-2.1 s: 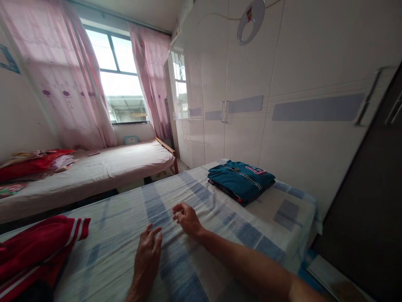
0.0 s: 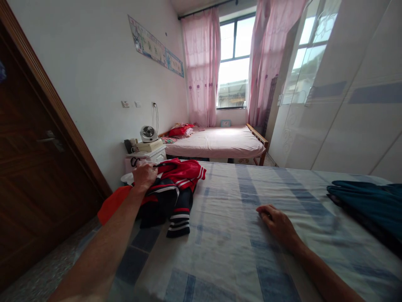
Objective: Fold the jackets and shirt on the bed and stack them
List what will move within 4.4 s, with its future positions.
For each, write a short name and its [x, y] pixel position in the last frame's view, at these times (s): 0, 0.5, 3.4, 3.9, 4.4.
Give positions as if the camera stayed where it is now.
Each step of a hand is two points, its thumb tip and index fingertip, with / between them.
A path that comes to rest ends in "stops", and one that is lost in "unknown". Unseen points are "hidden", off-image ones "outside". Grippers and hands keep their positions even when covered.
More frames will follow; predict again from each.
red, navy and white zip jacket: [173, 185] [181, 181] [246, 201] [268, 248] [251, 203]
left hand: [157, 167]/[157, 167] [242, 186]/[244, 192] unknown
right hand: [262, 213]/[257, 213] [263, 213]/[257, 213] outside [388, 242]/[382, 238] [334, 179]/[338, 174]

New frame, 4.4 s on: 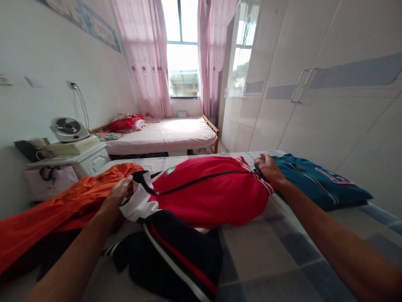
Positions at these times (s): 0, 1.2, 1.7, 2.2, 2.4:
red, navy and white zip jacket: [198, 193] [205, 239] [211, 231] [210, 224] [208, 220]
left hand: [133, 172]/[137, 178] [124, 256]/[139, 232] unknown
right hand: [255, 157]/[258, 153] [301, 213]/[299, 210] [251, 177]/[255, 173] unknown

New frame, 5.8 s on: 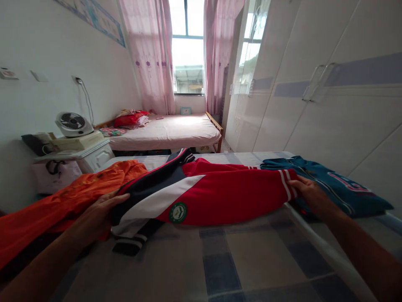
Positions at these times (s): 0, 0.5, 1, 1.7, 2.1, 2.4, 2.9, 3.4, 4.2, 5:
red, navy and white zip jacket: [204, 195] [205, 208] [206, 209] [218, 211] [212, 218] [214, 217] [210, 218] [203, 213] [204, 211] [196, 210]
right hand: [283, 184]/[276, 179] [286, 201]/[285, 204] [220, 186]/[216, 181] [202, 194]/[202, 182] [203, 205]/[196, 198] [204, 203]/[196, 198] [204, 203]/[197, 198] [204, 204]/[197, 199] [203, 197]/[198, 194] [235, 176]/[236, 170]

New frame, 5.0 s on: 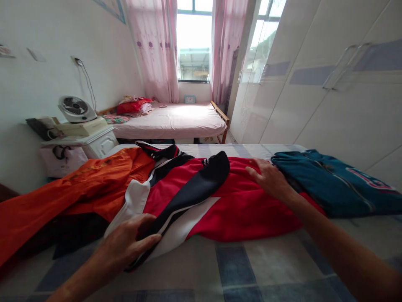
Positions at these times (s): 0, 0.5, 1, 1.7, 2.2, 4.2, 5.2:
red, navy and white zip jacket: [207, 200] [209, 199] [212, 198] [212, 208] [210, 207] [199, 201] [208, 201]
left hand: [158, 230]/[159, 223] [151, 206]/[154, 205] [156, 214]/[161, 207] [183, 177]/[184, 171] [184, 164]/[187, 157] [203, 244]/[204, 218] [171, 219]/[174, 207]
right hand: [248, 168]/[249, 161] [294, 197]/[293, 198] [306, 182]/[305, 180] [270, 174]/[271, 176] [270, 170]/[271, 169] unknown

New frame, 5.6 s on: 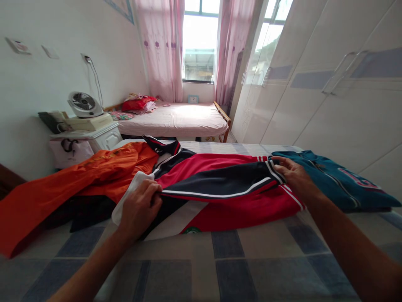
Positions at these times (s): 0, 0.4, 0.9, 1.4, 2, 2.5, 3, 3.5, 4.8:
red, navy and white zip jacket: [204, 191] [206, 194] [205, 194] [207, 194] [207, 192] [207, 200] [205, 200] [202, 198] [195, 201]
left hand: [160, 195]/[163, 194] [148, 204]/[153, 198] [151, 209]/[159, 208] [171, 158]/[168, 159] [178, 147]/[177, 146] [160, 182]/[165, 181] [159, 174]/[166, 169] [157, 166]/[166, 160] [157, 186]/[162, 184]
right hand: [272, 169]/[269, 162] [277, 187]/[272, 176] [279, 187]/[273, 179] [260, 162]/[254, 160] [257, 155]/[253, 154] [270, 174]/[265, 175] [276, 180]/[266, 179] [272, 181]/[265, 183] unknown

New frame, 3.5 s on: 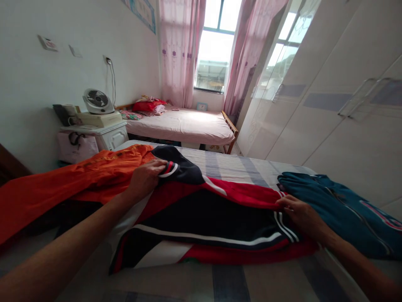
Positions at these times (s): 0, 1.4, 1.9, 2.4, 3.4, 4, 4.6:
red, navy and white zip jacket: [204, 216] [196, 221] [214, 223] [212, 221] [209, 219] [212, 217] [213, 218]
left hand: [159, 175]/[170, 169] [156, 197]/[162, 195] [164, 178]/[168, 176] [169, 173]/[168, 174] [182, 188]/[175, 192] [183, 178]/[179, 180] [189, 209]/[193, 195]

